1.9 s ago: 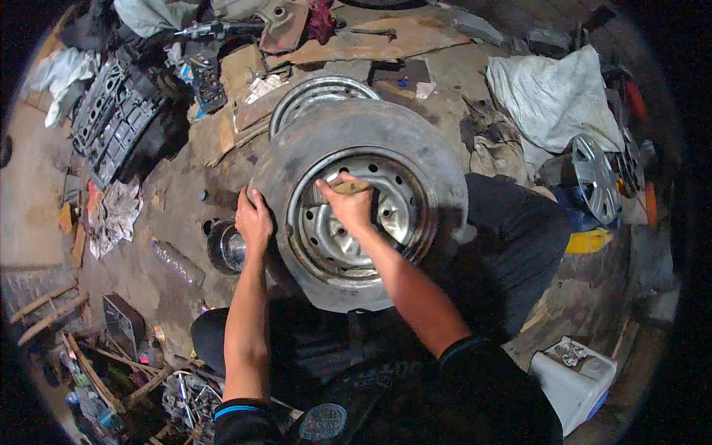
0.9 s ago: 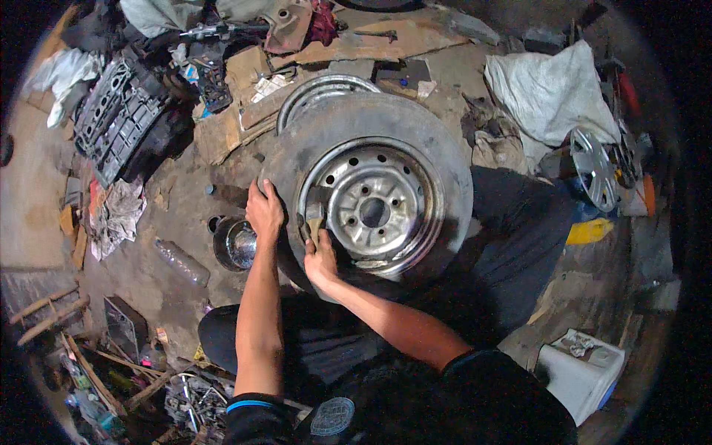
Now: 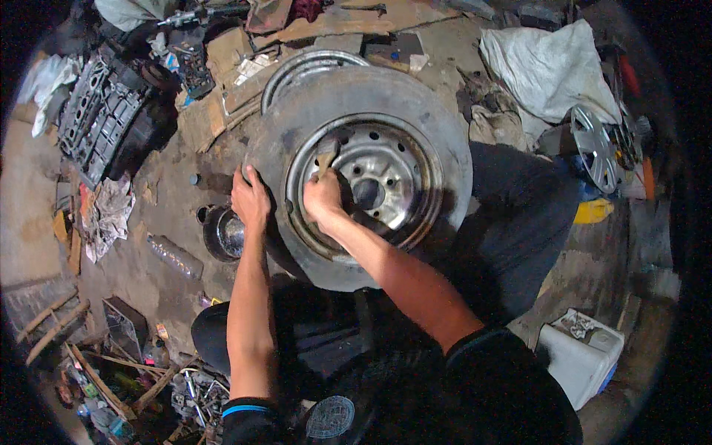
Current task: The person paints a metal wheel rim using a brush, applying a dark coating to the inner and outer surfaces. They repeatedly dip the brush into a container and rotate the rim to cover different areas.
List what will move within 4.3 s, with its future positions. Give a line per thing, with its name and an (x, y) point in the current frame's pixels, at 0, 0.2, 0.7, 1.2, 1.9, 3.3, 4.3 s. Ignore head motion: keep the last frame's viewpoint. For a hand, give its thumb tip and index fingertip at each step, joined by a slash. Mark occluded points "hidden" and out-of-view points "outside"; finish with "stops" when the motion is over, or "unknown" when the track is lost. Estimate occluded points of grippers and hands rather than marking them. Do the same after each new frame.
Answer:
wooden-handled paintbrush: (325, 159) (307, 188) (328, 162) (310, 206) (313, 213) (316, 200) (317, 213)
right hand: (307, 184)/(309, 186) (306, 204)/(310, 205) (315, 182)/(318, 189) (309, 226)/(314, 224) (315, 227)/(322, 230) (322, 203)/(331, 215) (317, 220)/(329, 229)

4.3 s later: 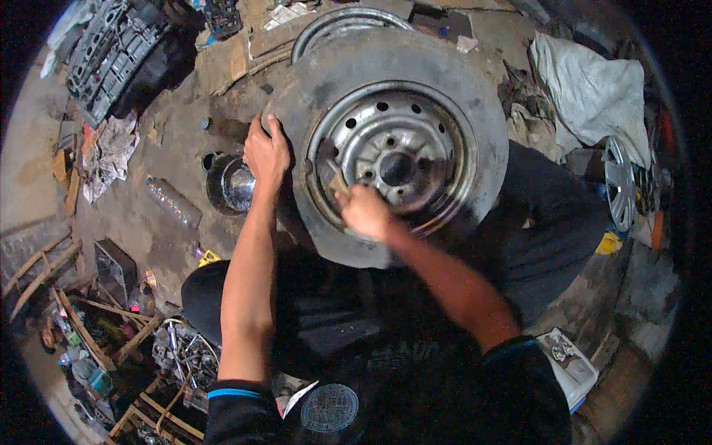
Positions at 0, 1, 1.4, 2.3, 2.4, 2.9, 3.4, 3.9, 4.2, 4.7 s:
wooden-handled paintbrush: (335, 178) (327, 177) (324, 171) (347, 126) (356, 116) (333, 135) (384, 110) (349, 129) (359, 120) (361, 135)
right hand: (334, 186)/(345, 197) (332, 190)/(343, 206) (329, 181)/(338, 197) (341, 151)/(342, 173) (347, 138)/(346, 163) (337, 149)/(334, 166) (374, 128)/(364, 154) (356, 140)/(356, 163) (358, 139)/(359, 159) (364, 154)/(367, 163)

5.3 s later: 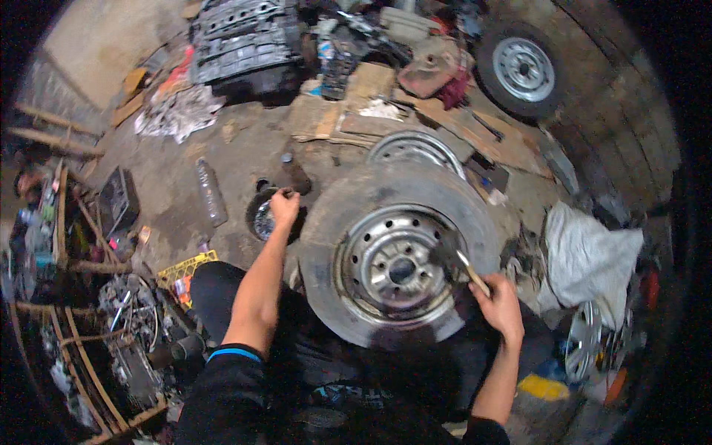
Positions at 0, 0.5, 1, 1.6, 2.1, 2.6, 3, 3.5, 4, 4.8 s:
wooden-handled paintbrush: (464, 265) (455, 281) (482, 283) (497, 304) (499, 306) (508, 308) (507, 308) (504, 309) (506, 310) (501, 307)
dirty plastic bottle with blue cap: (296, 175) (295, 177) (291, 130) (385, 271) (393, 262) (409, 292) (400, 280) (408, 281) (408, 310) (400, 291)
left hand: (297, 193)/(290, 189) (300, 174)/(287, 169) (284, 114)/(274, 107) (414, 247)/(392, 243) (423, 240)/(400, 230) (440, 275)/(420, 262) (431, 257)/(410, 245) (437, 260)/(417, 249) (439, 295)/(421, 281) (430, 268)/(413, 258)
right hand: (476, 287)/(480, 283) (467, 298)/(467, 286) (496, 301)/(496, 289) (509, 304)/(514, 292) (508, 308)/(512, 297) (519, 310)/(522, 300) (517, 310)/(522, 300) (514, 311)/(519, 300) (516, 312)/(520, 302) (510, 307)/(517, 296)

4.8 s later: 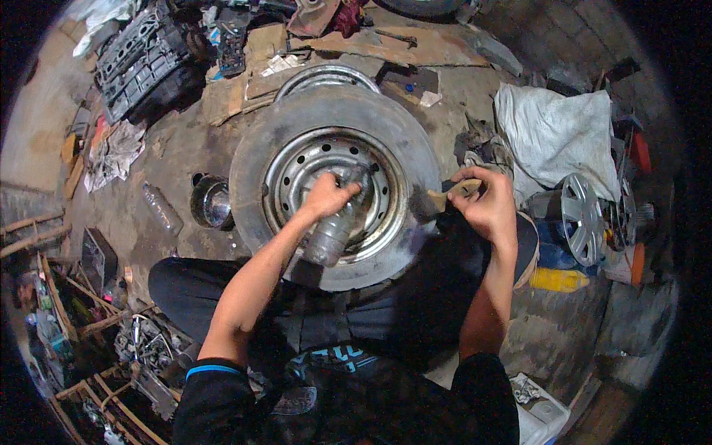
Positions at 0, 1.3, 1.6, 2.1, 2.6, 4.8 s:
wooden-handled paintbrush: (443, 198) (338, 168) (345, 169) (358, 161) (376, 173) (397, 185)
dirty plastic bottle with blue cap: (337, 220) (213, 156) (218, 156) (215, 144) stops
left hand: (356, 186)/(342, 184) (216, 148)/(207, 145) (218, 147)/(207, 142) (228, 155)/(222, 157) (262, 148)/(248, 130) (259, 149)/(247, 132)
right hand: (454, 195)/(458, 180) (348, 176)/(337, 169) (349, 179)/(337, 174) (361, 165)/(348, 159) (378, 178)/(372, 174) (399, 200)/(402, 174)

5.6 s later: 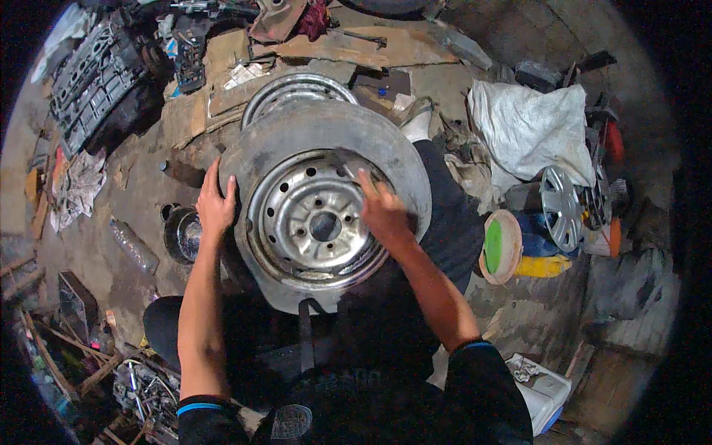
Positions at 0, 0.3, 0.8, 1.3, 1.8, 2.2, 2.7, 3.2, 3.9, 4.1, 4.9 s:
wooden-handled paintbrush: (357, 172) (367, 183) (353, 178) (355, 173) (326, 170) (327, 168) (362, 172) (334, 166) (339, 166) (367, 175) (358, 174)
right hand: (376, 203)/(369, 177) (374, 210)/(368, 182) (366, 202)/(359, 175) (367, 197)/(354, 170) (352, 189)/(342, 174) (355, 190)/(335, 168) (376, 188)/(360, 166) (367, 186)/(345, 164) (370, 193)/(354, 170) (387, 192)/(372, 169) (376, 191)/(374, 170)

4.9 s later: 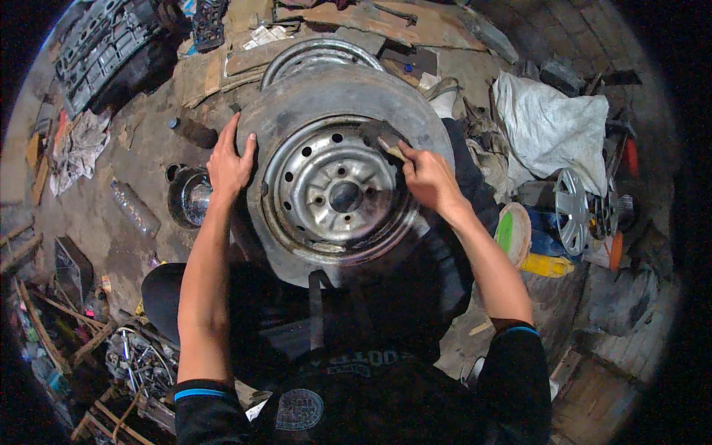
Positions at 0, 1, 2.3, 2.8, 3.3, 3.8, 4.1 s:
wooden-handled paintbrush: (388, 145) (384, 140) (380, 133) (350, 131) (368, 145) (346, 133) (378, 136)
right hand: (406, 165)/(405, 144) (389, 153)/(388, 162) (375, 153)/(375, 151) (361, 150)/(362, 151) (369, 158)/(367, 158) (363, 146)/(360, 147) (383, 145)/(381, 155)

